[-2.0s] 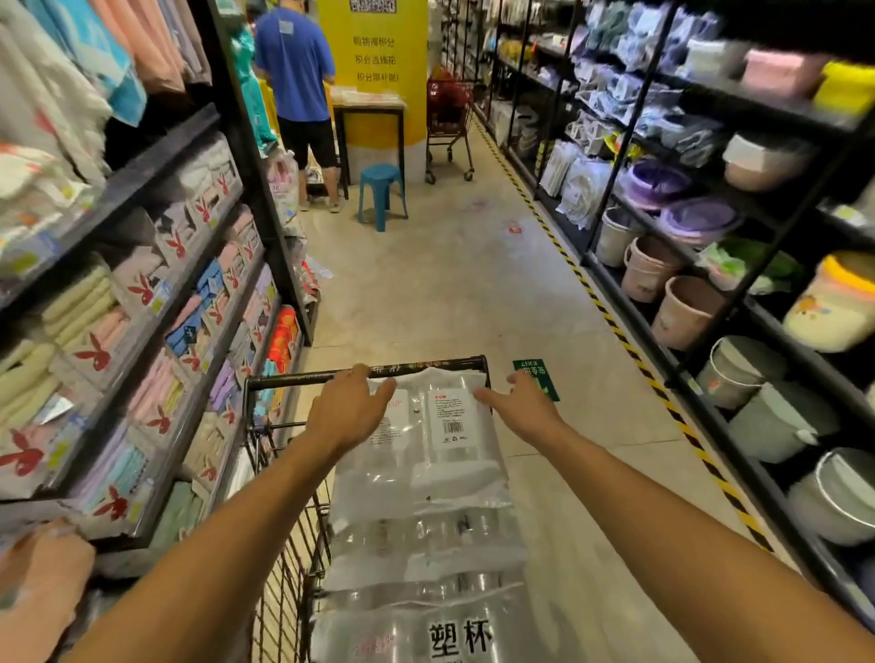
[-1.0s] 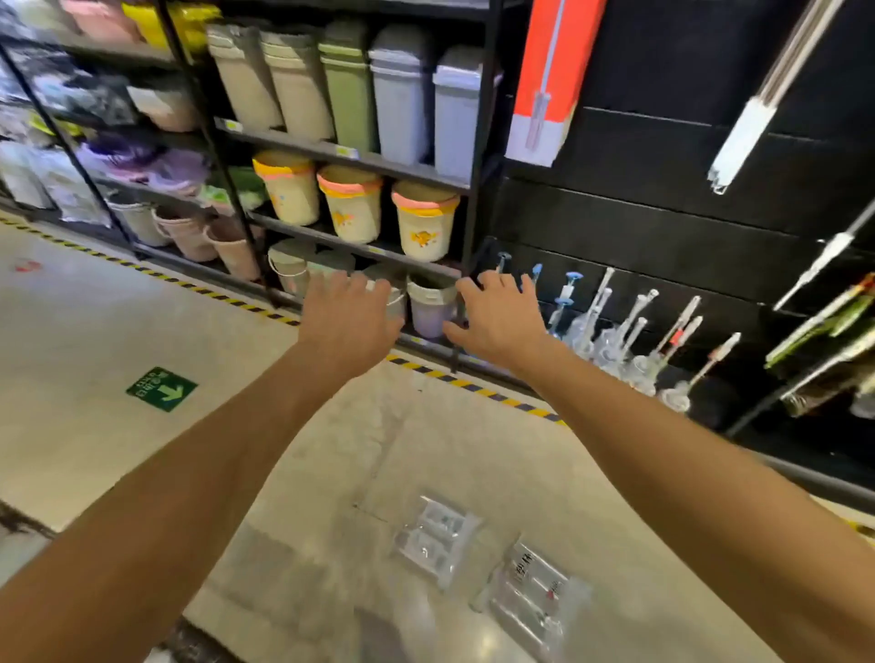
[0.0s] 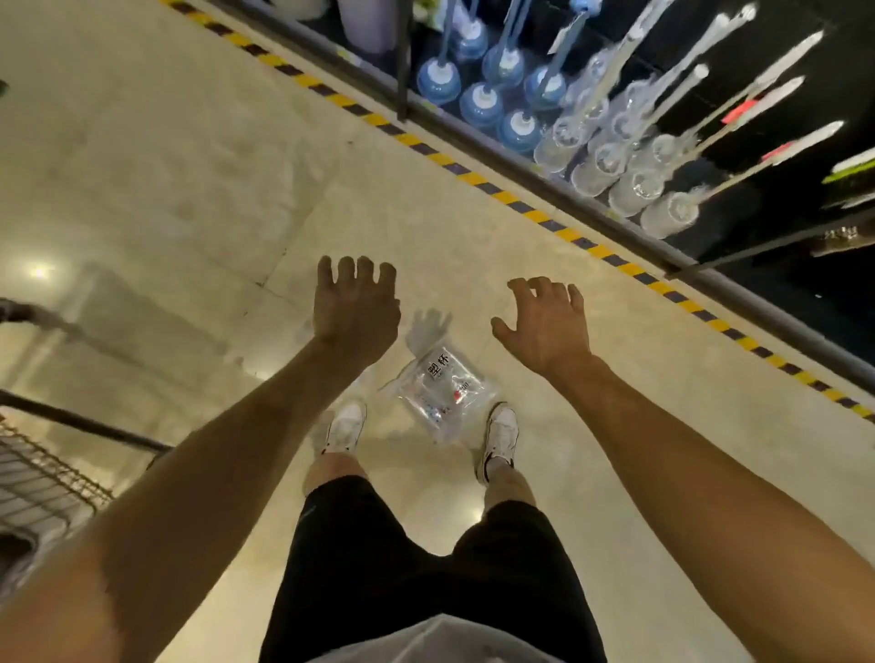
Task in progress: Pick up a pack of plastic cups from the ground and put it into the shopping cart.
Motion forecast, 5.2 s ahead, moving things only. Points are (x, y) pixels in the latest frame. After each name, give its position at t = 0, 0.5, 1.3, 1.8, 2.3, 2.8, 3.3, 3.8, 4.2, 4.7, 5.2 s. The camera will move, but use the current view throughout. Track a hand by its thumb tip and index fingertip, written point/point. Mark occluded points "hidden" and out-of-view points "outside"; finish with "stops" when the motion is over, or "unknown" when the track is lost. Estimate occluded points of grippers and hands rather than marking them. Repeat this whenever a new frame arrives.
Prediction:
clear pack of plastic cups with large black characters: (440, 388) (440, 388) (438, 392) (418, 360) (244, 327) outside hidden outside outside outside outside
left hand: (389, 310)/(371, 278) (422, 395)/(400, 384) (426, 391)/(416, 403) (395, 353)/(383, 363) (126, 356)/(134, 392) unknown
right hand: (494, 323)/(515, 289) (456, 379)/(469, 357) (447, 375)/(460, 360) (439, 338)/(454, 329) (268, 292)/(300, 248) unknown

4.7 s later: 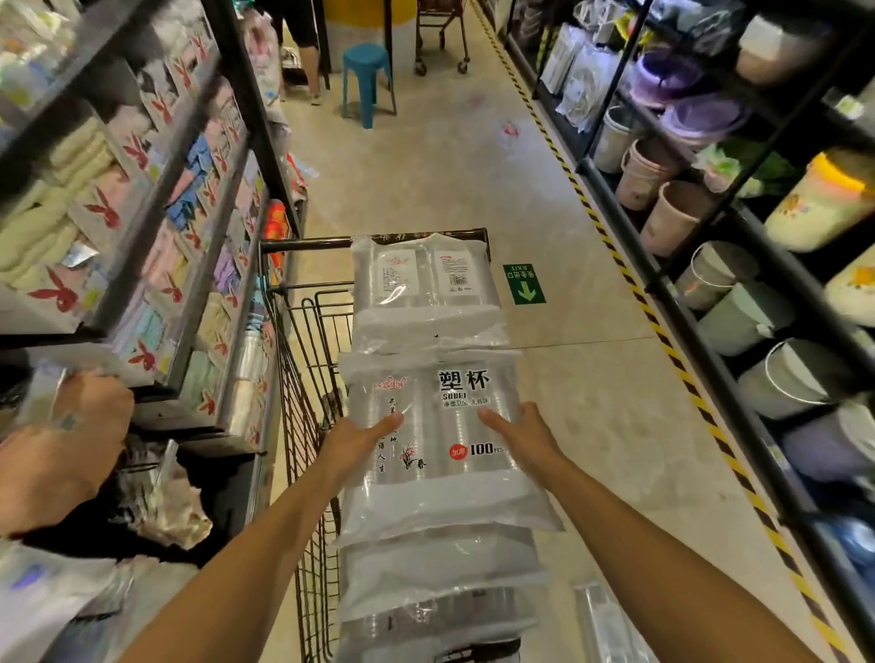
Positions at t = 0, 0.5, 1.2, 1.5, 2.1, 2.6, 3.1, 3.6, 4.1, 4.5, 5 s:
clear pack of plastic cups with large black characters: (437, 440) (441, 447) (468, 454) stops
clear pack of plastic cups: (611, 626) (611, 626) (611, 626) (611, 626) (611, 626) (611, 626) (622, 626) (651, 617) (764, 525) (823, 567) (675, 620)
left hand: (406, 410)/(367, 413) (401, 382)/(358, 371) (868, 467)/(818, 395) outside outside/(838, 537) (657, 607)/(631, 584) (616, 626)/(586, 634) (638, 602)/(612, 596) (770, 520)/(713, 506) (868, 623)/(811, 601) outside
right hand: (480, 406)/(509, 405) (503, 398)/(534, 384) outside outside outside (703, 635)/(713, 619) (644, 632)/(664, 626) (681, 622)/(695, 619) (834, 523)/(807, 505) outside (815, 574)/(765, 562)

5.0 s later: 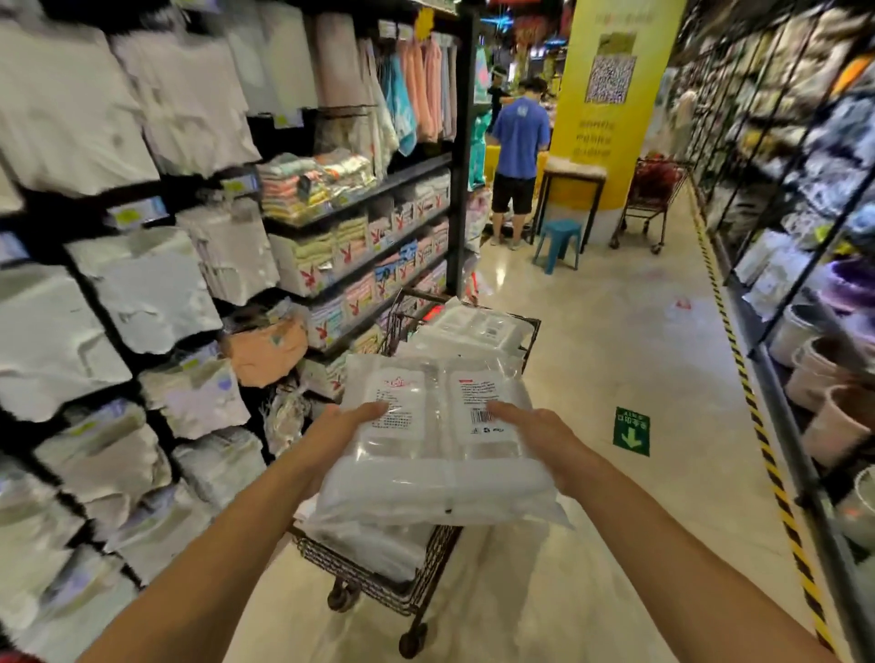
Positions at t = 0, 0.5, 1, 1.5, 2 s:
clear pack of plastic cups: (435, 437) (424, 345) (429, 338) (424, 363) (430, 368)
left hand: (395, 403)/(381, 410) (392, 320)/(390, 328) (400, 318)/(401, 323) (401, 332)/(403, 342) (408, 340)/(411, 346)
right hand: (487, 408)/(487, 422) (465, 326)/(468, 340) (459, 329)/(468, 342) (450, 355)/(472, 375) (457, 360)/(481, 383)

